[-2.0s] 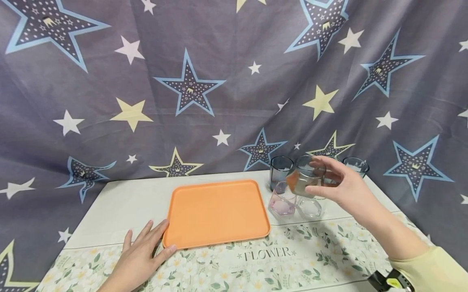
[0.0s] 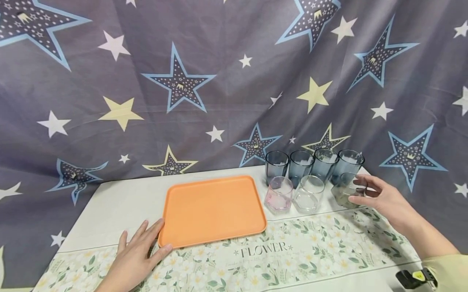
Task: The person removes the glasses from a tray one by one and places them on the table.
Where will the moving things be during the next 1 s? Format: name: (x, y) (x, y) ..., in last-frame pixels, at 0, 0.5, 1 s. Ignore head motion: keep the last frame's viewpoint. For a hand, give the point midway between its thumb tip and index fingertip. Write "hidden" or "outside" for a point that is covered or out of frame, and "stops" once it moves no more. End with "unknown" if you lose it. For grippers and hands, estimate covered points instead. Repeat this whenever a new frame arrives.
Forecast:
smoky gray glass: (348, 191) (338, 193) (337, 193)
right hand: (345, 184) (336, 187) (335, 187)

